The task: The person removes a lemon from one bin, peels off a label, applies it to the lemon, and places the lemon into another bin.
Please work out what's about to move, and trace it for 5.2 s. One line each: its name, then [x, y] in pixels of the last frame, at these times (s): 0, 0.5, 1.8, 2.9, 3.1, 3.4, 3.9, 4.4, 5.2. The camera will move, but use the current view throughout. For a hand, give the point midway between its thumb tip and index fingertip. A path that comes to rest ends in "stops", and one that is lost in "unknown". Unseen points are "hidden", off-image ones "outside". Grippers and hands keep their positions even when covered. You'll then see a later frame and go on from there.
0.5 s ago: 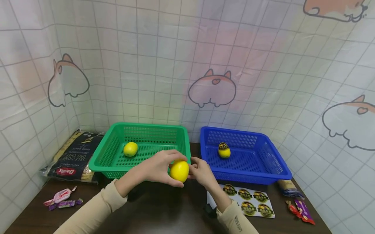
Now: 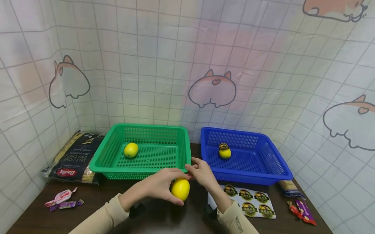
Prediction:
yellow lemon: [180, 189] [180, 196] [182, 203] stops
left hand: [187, 188] [186, 194] [187, 202] stops
right hand: [188, 159] [188, 159] [207, 178] [224, 190] [226, 193] [224, 197] [227, 202] stops

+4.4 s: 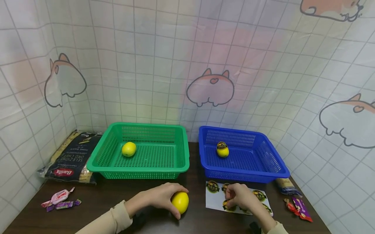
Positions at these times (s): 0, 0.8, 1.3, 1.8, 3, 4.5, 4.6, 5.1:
round black and gold sticker: [229, 205] [225, 202] [213, 191] [197, 187] [182, 199] stops
right hand: [226, 199] [224, 198] [215, 187] [199, 183] [183, 191] stops

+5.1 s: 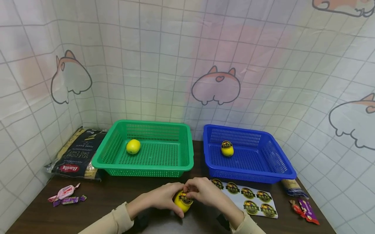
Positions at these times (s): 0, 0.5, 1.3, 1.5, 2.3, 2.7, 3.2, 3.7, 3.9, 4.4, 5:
yellow lemon: [183, 201] [182, 202] [182, 202] [182, 202] [182, 201] [183, 195] [187, 190] [191, 187] [192, 189] [198, 189] [211, 175]
round black and gold sticker: [186, 198] [185, 198] [185, 198] [184, 197] [184, 198] [184, 194] [187, 190] [193, 187] [195, 191] [199, 192] [214, 178]
left hand: [187, 200] [186, 201] [186, 200] [186, 200] [187, 199] [187, 193] [191, 188] [195, 181] [195, 179] [198, 179] [198, 169]
right hand: [185, 191] [186, 193] [186, 193] [187, 192] [187, 190] [187, 185] [186, 180] [190, 177] [191, 178] [195, 178] [208, 168]

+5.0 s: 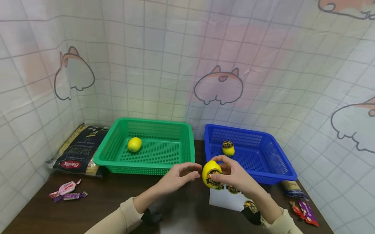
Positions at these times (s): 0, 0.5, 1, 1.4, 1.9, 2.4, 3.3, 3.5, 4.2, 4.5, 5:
yellow lemon: [212, 174] [226, 158] [237, 146] [242, 140] [241, 137] [242, 137] [242, 144] [241, 148] [239, 150] [240, 150] [248, 151]
round black and gold sticker: [215, 178] [227, 163] [237, 150] [242, 142] [243, 138] [244, 135] [244, 142] [241, 145] [241, 147] hidden hidden
left hand: [199, 169] [203, 171] [206, 170] [208, 171] [208, 165] stops
right hand: [209, 167] [221, 153] [233, 140] [237, 135] [238, 131] [240, 131] [240, 139] [238, 143] [237, 147] [241, 143] [237, 139]

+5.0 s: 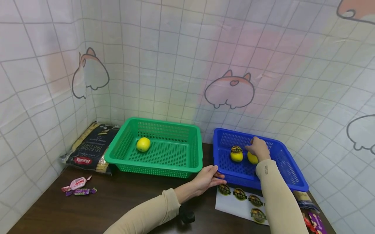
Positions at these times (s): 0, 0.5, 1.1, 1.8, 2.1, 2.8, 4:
left hand: [217, 167] [217, 167] [218, 168] [214, 187] [210, 191] [200, 205] [195, 180]
right hand: [246, 144] [235, 133] [224, 141] [210, 165] [207, 174] [201, 176] [201, 158]

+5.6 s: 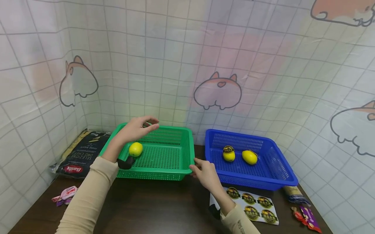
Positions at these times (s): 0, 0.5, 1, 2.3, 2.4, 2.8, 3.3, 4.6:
yellow lemon: [135, 150] [135, 150] [135, 150] [135, 150] [135, 150] [137, 150] [139, 149] [154, 123]
left hand: [160, 124] [155, 122] [151, 124] [142, 141] [143, 142] [143, 147] [144, 148] [158, 120]

